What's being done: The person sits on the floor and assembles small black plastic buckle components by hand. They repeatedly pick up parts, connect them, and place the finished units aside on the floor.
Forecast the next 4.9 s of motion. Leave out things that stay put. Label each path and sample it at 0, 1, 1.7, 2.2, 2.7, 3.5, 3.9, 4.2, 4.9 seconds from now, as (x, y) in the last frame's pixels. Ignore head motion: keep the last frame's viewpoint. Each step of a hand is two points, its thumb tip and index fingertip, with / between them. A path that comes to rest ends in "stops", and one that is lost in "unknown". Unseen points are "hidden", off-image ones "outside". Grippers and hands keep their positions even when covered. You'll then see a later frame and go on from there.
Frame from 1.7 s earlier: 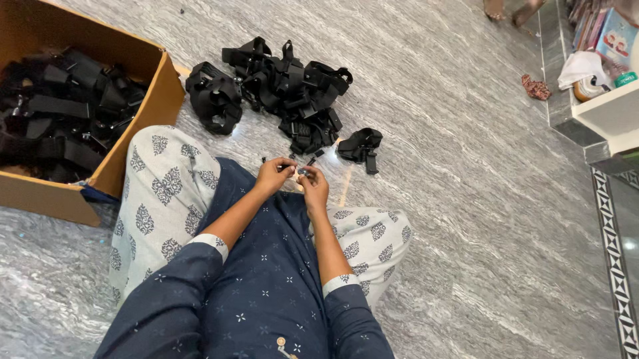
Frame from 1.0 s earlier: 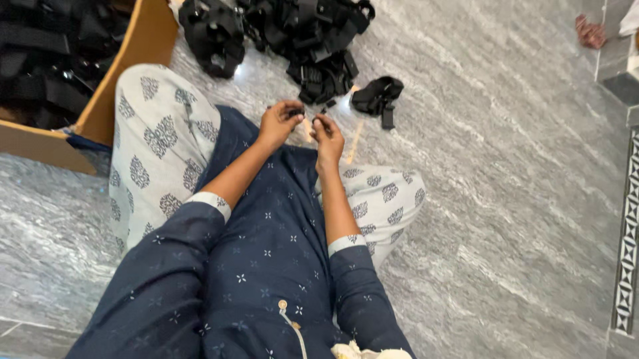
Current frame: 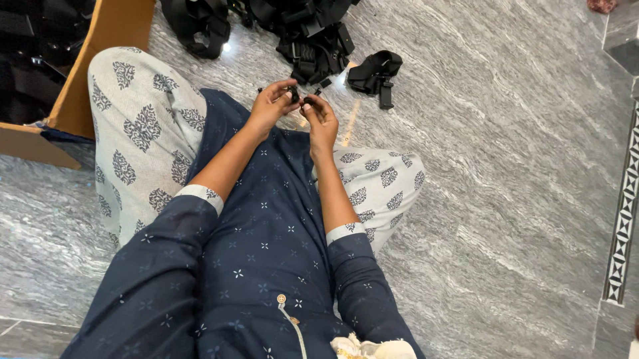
left hand: (289, 95)/(294, 84) (296, 101)/(296, 89) (298, 105)/(298, 91) (300, 110)/(299, 95) (297, 111)/(299, 94) (295, 105)/(293, 90) stops

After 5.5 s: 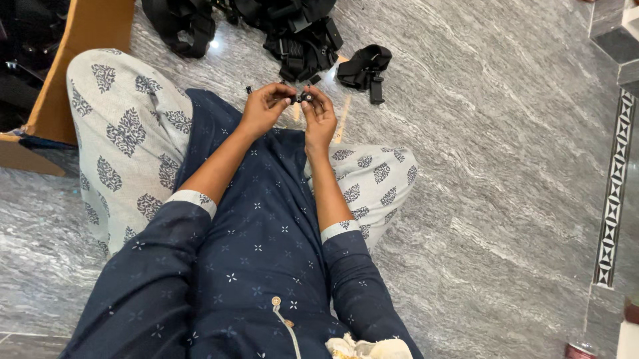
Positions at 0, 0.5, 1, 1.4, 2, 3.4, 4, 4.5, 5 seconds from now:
small black connector with metal insert: (292, 98) (290, 97) (289, 96) (284, 104) (285, 100) hidden hidden (278, 100) (276, 99)
left hand: (290, 102)/(293, 93) (295, 105)/(299, 91) (296, 105)/(294, 89) (296, 111)/(294, 97) (293, 104)/(292, 87) (293, 105)/(290, 93) (294, 110)/(294, 101) (284, 107)/(287, 91) (278, 105)/(276, 90)

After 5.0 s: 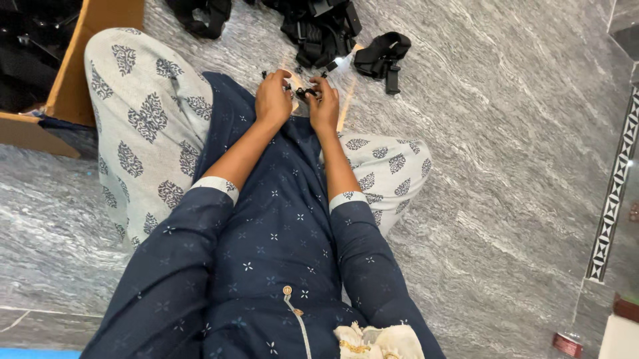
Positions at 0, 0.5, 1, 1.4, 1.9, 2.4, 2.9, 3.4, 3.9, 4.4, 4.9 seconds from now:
left hand: (289, 92)/(287, 76) (291, 90)/(288, 76) (290, 91)/(288, 78) (286, 103)/(294, 80) (285, 96)/(287, 87) (277, 89)/(288, 69) (280, 89)/(286, 66) (282, 95)/(293, 72) (286, 93)/(293, 74) (283, 85)/(285, 68) (272, 91)/(281, 79)
right hand: (308, 96)/(312, 79) (306, 95)/(306, 86) (304, 97)/(306, 84) (305, 104)/(307, 89) (304, 102)/(307, 93) (314, 96)/(323, 82) (324, 96)/(325, 80) (318, 90)/(318, 82) (308, 90)/(308, 80) (327, 86)/(320, 82) (317, 88)/(320, 78)

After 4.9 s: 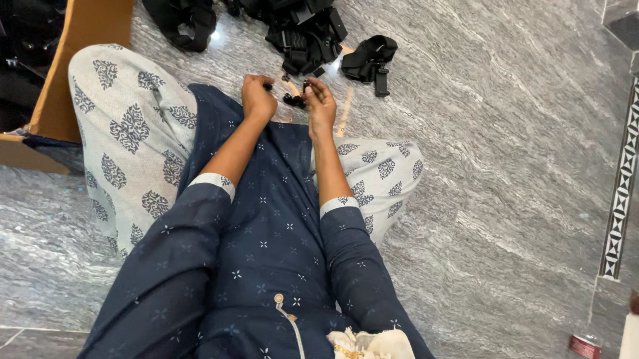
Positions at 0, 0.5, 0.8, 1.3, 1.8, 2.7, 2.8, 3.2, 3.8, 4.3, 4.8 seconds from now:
small black plastic clip: (308, 86) (297, 86) (298, 86) (299, 89) (298, 87) (297, 87) (294, 90) (295, 96) (297, 88) stops
left hand: (264, 94)/(272, 81) (297, 97)/(293, 83) (294, 95)/(300, 74) (297, 94)/(300, 79) (295, 94)/(303, 76) (284, 88)/(294, 70) (282, 90)/(293, 73) (287, 92)/(299, 83) (283, 88)/(297, 77) (286, 87)/(297, 77) (288, 92)/(301, 82)
right hand: (308, 88)/(311, 79) (303, 84)/(301, 81) (305, 84)/(300, 83) (307, 85)/(306, 88) (307, 86)/(305, 83) (297, 89)/(298, 87) (299, 89)/(297, 90) (297, 94)/(300, 94) (303, 87)/(297, 87) (301, 88)/(296, 88) (296, 97)/(299, 92)

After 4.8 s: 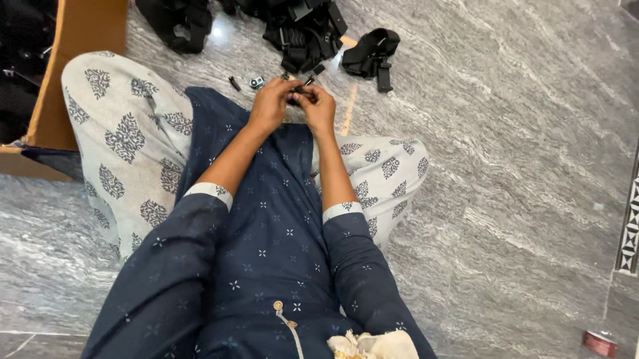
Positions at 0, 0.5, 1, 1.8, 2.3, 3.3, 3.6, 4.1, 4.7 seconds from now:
small black plastic clip: (298, 90) (296, 89) (296, 90) (295, 90) (298, 87) (297, 89) (294, 85) (267, 73) (266, 74)
left hand: (288, 91)/(301, 80) (288, 91)/(301, 82) (287, 92)/(300, 77) (286, 91)/(298, 82) (287, 89)/(300, 80) (288, 91)/(301, 80) (285, 88)/(299, 78) (271, 76)/(268, 68) (269, 81)/(263, 70)
right hand: (296, 95)/(299, 90) (295, 89)/(293, 87) (285, 92)/(297, 92) (292, 94)/(302, 94) (294, 89)/(293, 86) (295, 90)/(300, 87) (289, 91)/(298, 84) (313, 90)/(313, 89) (294, 109)/(296, 96)

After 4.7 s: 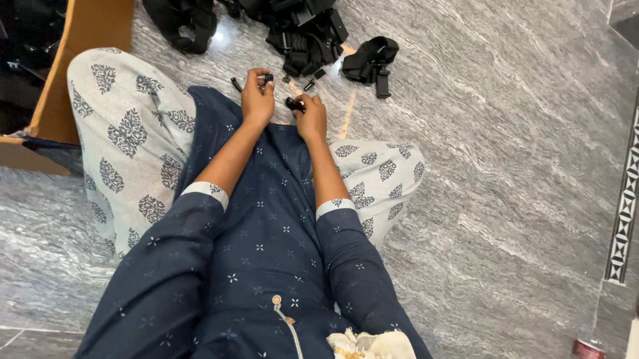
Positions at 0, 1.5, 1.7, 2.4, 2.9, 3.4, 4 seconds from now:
small black plastic clip: (267, 78) (285, 90) (290, 91) (290, 95) (289, 88) (287, 89) (293, 91)
left hand: (270, 85)/(264, 75) (285, 98)/(288, 85) (289, 97)/(293, 86) (281, 98)/(294, 87) (282, 96)/(294, 77) (286, 96)/(288, 73) (287, 91)/(286, 88)
right hand: (294, 113)/(296, 100) (302, 106)/(302, 95) (299, 88)/(296, 93) (291, 96)/(292, 95) (292, 92)/(290, 88) (293, 92)/(293, 86) (295, 95)/(297, 94)

